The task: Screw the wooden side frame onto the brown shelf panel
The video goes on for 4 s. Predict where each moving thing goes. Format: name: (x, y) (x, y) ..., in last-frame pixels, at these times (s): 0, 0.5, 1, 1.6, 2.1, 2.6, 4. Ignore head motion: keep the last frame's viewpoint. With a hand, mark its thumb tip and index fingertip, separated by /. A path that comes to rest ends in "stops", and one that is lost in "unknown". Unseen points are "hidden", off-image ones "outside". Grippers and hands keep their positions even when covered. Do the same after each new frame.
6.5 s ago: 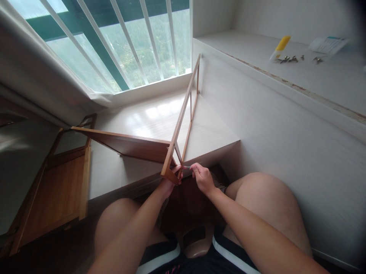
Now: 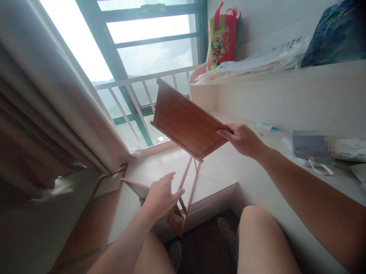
wooden side frame: (186, 190) (179, 176) (175, 179) (173, 177) (174, 175) (174, 175) (181, 175)
brown shelf panel with rail: (139, 190) (142, 188) (127, 188) (121, 185) (125, 188) stops
brown shelf panel: (189, 123) (203, 119) (191, 120) (163, 134) (164, 157) (164, 161) (163, 164)
left hand: (180, 189)/(174, 177) (160, 192)/(158, 194) (133, 203)/(135, 204) (139, 200)/(136, 202) (164, 157)/(165, 143) (169, 163)/(170, 161) (177, 169)/(175, 169)
right hand: (219, 132)/(223, 138) (232, 132)/(235, 139) (212, 128)/(216, 136) (172, 128)/(176, 131) (166, 156)/(167, 153) (168, 164)/(169, 163) (212, 157)/(211, 159)

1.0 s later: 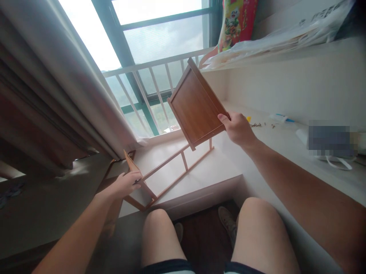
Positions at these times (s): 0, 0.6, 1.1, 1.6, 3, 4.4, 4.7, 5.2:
brown shelf panel: (196, 107) (167, 122) (168, 145) (168, 149) (167, 151) (168, 151) (168, 151) (171, 149)
small metal screw: hidden hidden hidden hidden hidden (257, 117) (213, 134) (184, 154)
left hand: (139, 185)/(140, 185) (144, 183)/(141, 184) (168, 145)/(169, 132) (173, 151)/(174, 149) (181, 157)/(179, 157) stops
right hand: (219, 115)/(221, 124) (177, 115)/(181, 119) (171, 145)/(172, 142) (172, 152)/(173, 151) (216, 146)/(215, 148) (259, 118)/(258, 119) (216, 135)/(215, 136) (187, 154)/(186, 155)

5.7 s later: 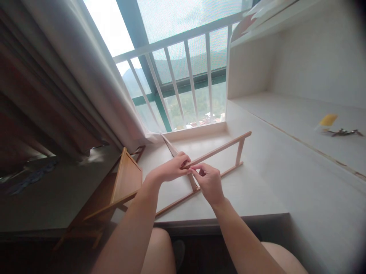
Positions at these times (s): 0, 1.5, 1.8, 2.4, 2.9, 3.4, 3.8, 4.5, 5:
metal hex key: hidden hidden hidden hidden hidden hidden hidden (206, 173) (197, 174)
left hand: (192, 171)/(188, 169) (188, 165)/(190, 166) (189, 164)/(190, 166) (189, 166)/(190, 167) stops
right hand: (192, 171)/(192, 171) (191, 169)/(191, 169) (191, 168)/(191, 169) (190, 168)/(191, 170) (190, 169)/(191, 170) (191, 173)/(192, 170) (202, 172)/(199, 168) (209, 175)/(204, 173) (202, 181)/(203, 180)

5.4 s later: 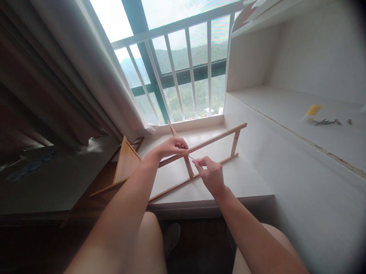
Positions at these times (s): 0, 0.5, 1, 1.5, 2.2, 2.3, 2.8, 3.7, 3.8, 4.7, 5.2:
right hand: (195, 162)/(196, 165) (195, 163)/(196, 166) (194, 161)/(195, 165) (195, 160)/(196, 165) (193, 162)/(191, 166) (193, 162)/(191, 167) (192, 160)/(192, 163) (193, 154)/(194, 159) (194, 154)/(193, 157) (196, 157)/(189, 156) (195, 161)/(197, 161)

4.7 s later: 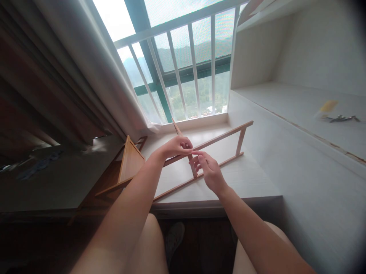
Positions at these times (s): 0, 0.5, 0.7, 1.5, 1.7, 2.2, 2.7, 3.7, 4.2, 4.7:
right hand: (201, 156)/(193, 155) (200, 160)/(202, 160) (199, 160)/(201, 161) (198, 160)/(198, 162) (198, 157)/(197, 158) (196, 155)/(196, 164) (196, 157)/(200, 166) (197, 159)/(199, 168) (195, 156)/(202, 163) (196, 157)/(202, 166)

